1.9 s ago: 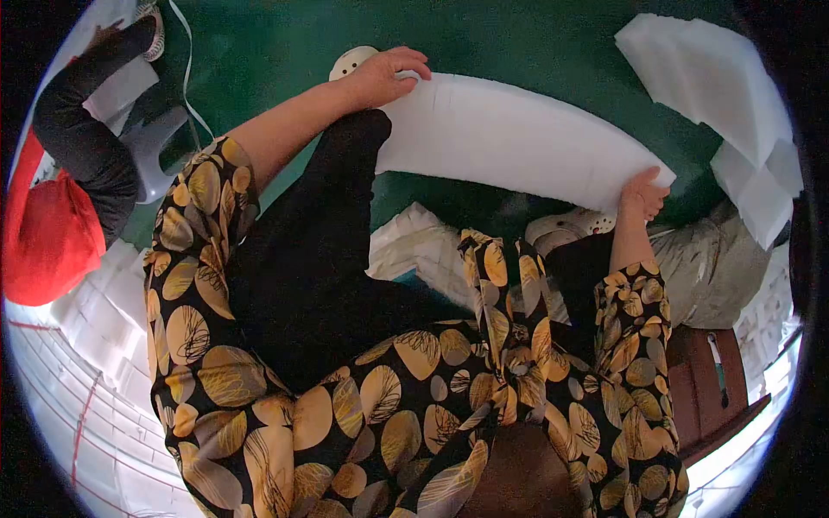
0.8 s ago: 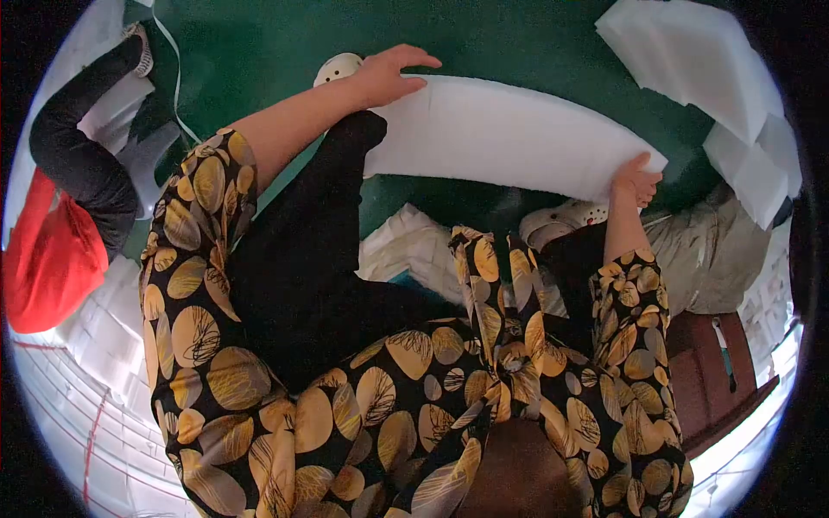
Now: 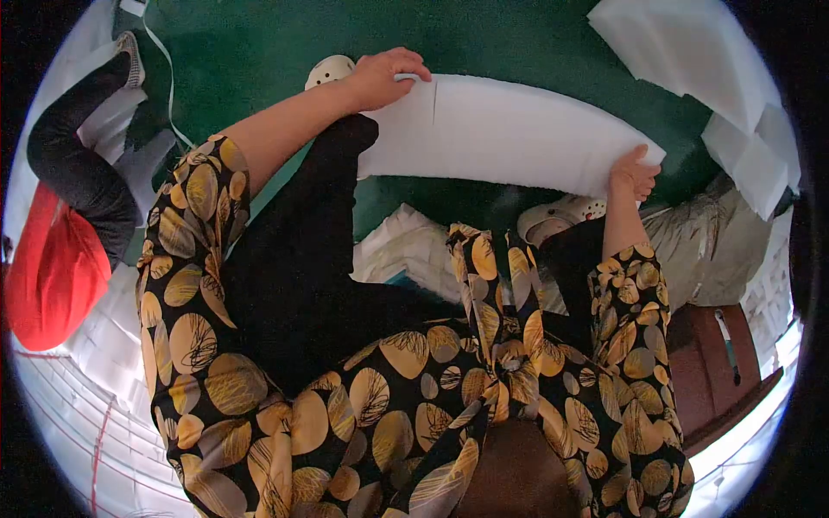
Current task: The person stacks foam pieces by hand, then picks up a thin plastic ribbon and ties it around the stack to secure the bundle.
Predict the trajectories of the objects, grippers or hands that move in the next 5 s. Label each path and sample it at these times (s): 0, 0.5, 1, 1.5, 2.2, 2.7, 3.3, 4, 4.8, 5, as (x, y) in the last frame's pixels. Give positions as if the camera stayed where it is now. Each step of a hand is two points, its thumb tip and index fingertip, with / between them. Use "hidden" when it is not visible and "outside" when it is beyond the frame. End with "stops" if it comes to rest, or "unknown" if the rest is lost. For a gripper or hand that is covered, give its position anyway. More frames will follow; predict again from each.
long row of white foam sheets: (505, 132) (507, 133) (508, 134) (508, 134) (495, 136) (489, 128) (483, 123) stops
left hand: (408, 83)/(424, 78) (442, 87)/(427, 78) (435, 82)/(424, 75) (437, 82)/(425, 78) (413, 89)/(431, 80) (410, 81)/(405, 77) (409, 75)/(418, 69) (423, 77)/(413, 70) (423, 77)/(430, 72) (435, 81)/(433, 74)
right hand: (642, 144)/(654, 170) (643, 145)/(656, 170) (642, 145)/(656, 170) (643, 146)/(658, 170) (617, 141)/(640, 158) (610, 131)/(639, 150) (605, 125)/(633, 143) stops

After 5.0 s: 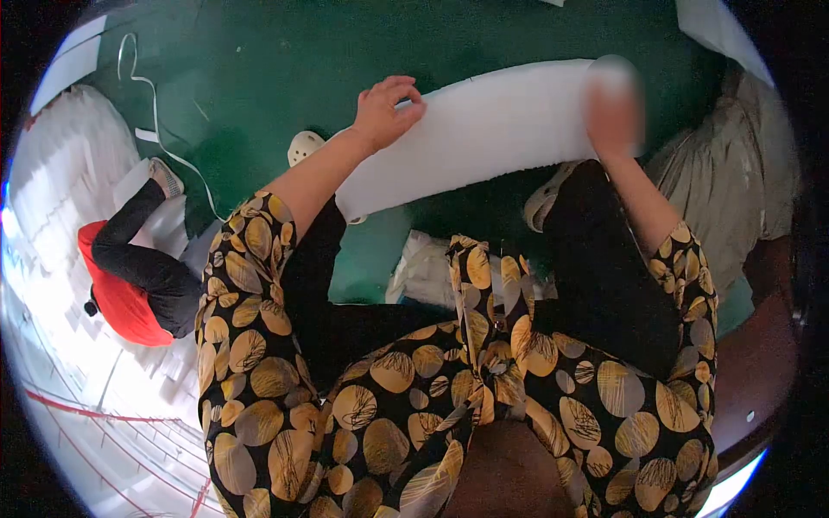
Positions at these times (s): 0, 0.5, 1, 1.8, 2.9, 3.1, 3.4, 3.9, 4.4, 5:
long row of white foam sheets: (477, 129) (481, 125) (478, 121) (475, 126) (473, 126) (475, 123) (475, 124) (481, 122) (487, 120) (492, 121)
left hand: (418, 108)/(414, 101) (429, 97)/(419, 92) (431, 92)/(439, 81) (450, 83)/(443, 80) (472, 76)/(461, 73) (474, 74)/(477, 61) (473, 75)/(483, 66) (499, 71)/(486, 67) (502, 68)/(506, 56) (506, 69)/(510, 63)

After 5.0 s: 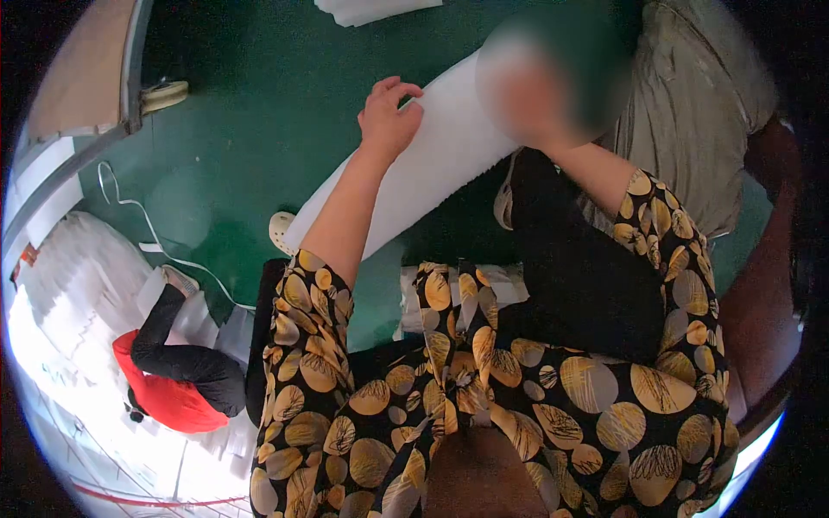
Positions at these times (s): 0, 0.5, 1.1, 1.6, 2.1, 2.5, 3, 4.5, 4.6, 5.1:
long row of white foam sheets: (421, 155) (427, 154) (431, 155) (436, 155) (439, 154) (443, 154) (447, 154) (383, 156) (376, 152) (364, 144)
small stack of white foam sheets: hidden hidden hidden hidden hidden hidden hidden (545, 55) (557, 44) outside
left hand: (415, 103)/(417, 95) (429, 93)/(419, 91) (430, 95)/(438, 83) (451, 80)/(435, 80) (451, 81)/(439, 79) (455, 84)/(463, 72) (477, 70)/(466, 70) (460, 92)/(473, 68) (453, 88)/(464, 65) (455, 72)/(465, 47)

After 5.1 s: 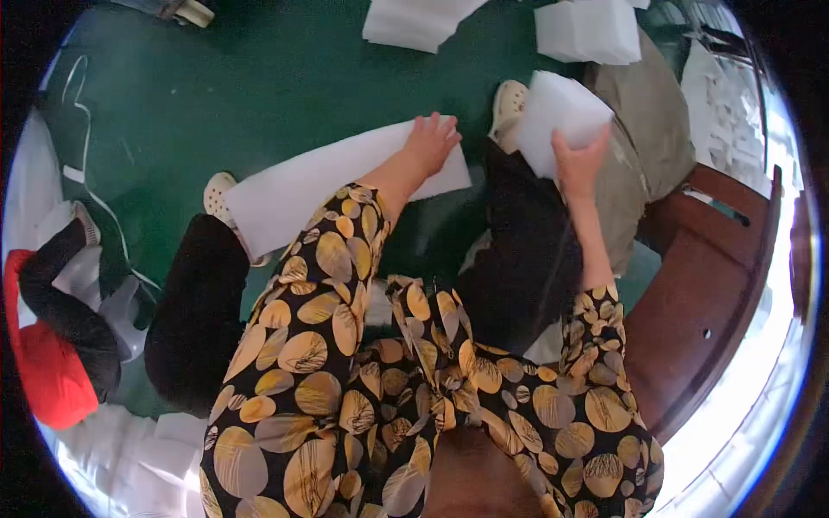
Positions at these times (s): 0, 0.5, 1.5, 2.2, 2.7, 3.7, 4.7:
long row of white foam sheets: (334, 176) (347, 173) (361, 170) (357, 164) (383, 148) (393, 142) (482, 232)
small stack of white foam sheets: (561, 119) (556, 113) (552, 108) (557, 116) (500, 74) (451, 82) (375, 38)
left hand: (441, 149)/(458, 133) (456, 157)/(466, 142) (473, 182)/(485, 167) (457, 185)/(478, 161) (376, 113)/(376, 95) (300, 124)/(283, 131) (393, 24)/(375, 28)
right hand: (556, 131)/(608, 121) (553, 121)/(603, 110) (545, 113)/(597, 96) (554, 125)/(606, 105) (504, 84)/(530, 31) (449, 86)/(467, 37) (364, 45)/(407, 9)

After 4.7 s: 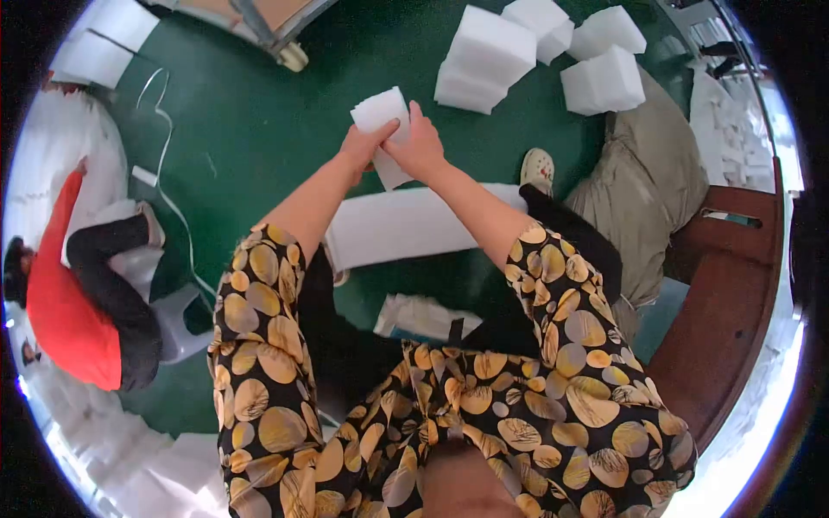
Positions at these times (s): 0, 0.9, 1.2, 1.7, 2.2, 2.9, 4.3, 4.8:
small stack of white foam sheets: (387, 133) (428, 31) (496, 2) (493, 17) (491, 24) hidden hidden hidden
large stack of white foam sheets: (483, 58) (483, 58) (483, 58) (483, 58) (483, 58) (484, 72) (411, 147) (400, 171)
left hand: (398, 122)/(389, 125) (382, 28)/(412, 17) outside (478, 17)/(457, 32) (389, 121)/(398, 129) (388, 104)/(399, 112) (317, 112)/(338, 130) (289, 153)/(300, 159)
right hand: (379, 139)/(410, 109) (439, 52)/(427, 11) outside outside (470, 0)/outside (502, 13)/outside (511, 120)/(495, 138) (517, 136)/(502, 143)

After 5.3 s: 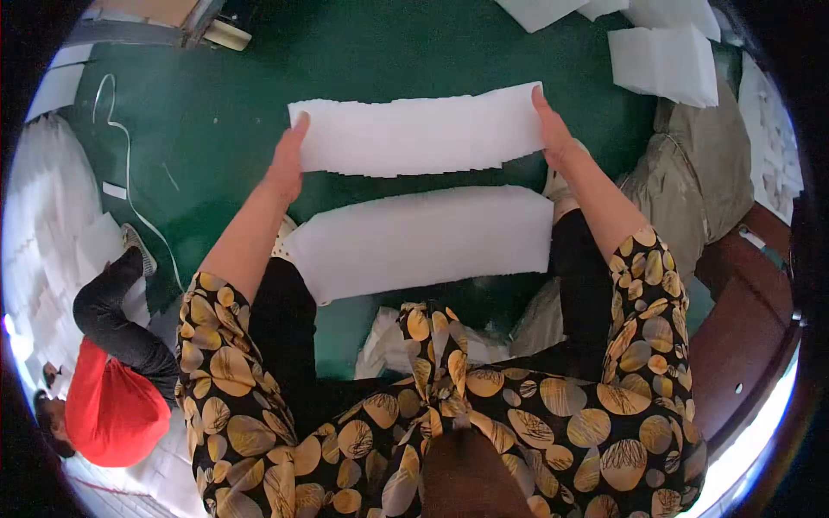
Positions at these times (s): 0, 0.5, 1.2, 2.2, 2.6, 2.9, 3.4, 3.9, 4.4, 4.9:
large stack of white foam sheets: (417, 135) (410, 126) (410, 122) (395, 135) (406, 135) (401, 150) (393, 154) (416, 145) (407, 150) (401, 153)
left hand: (306, 118)/(316, 126) (298, 131)/(313, 134) (271, 116)/(312, 112) (240, 135)/(285, 127) (291, 145)/(302, 144) (300, 146)/(314, 151) (311, 144)/(311, 152) (344, 132)/(346, 142) (343, 153)/(344, 160) (309, 151)/(332, 161)
right hand: (534, 86)/(518, 102) (505, 112)/(516, 100) (527, 74)/(501, 88) (554, 85)/(511, 97) (527, 115)/(515, 109) (500, 120)/(493, 113) (474, 111)/(510, 109) (498, 109)/(544, 109) (487, 108)/(533, 104) (479, 107)/(528, 101)

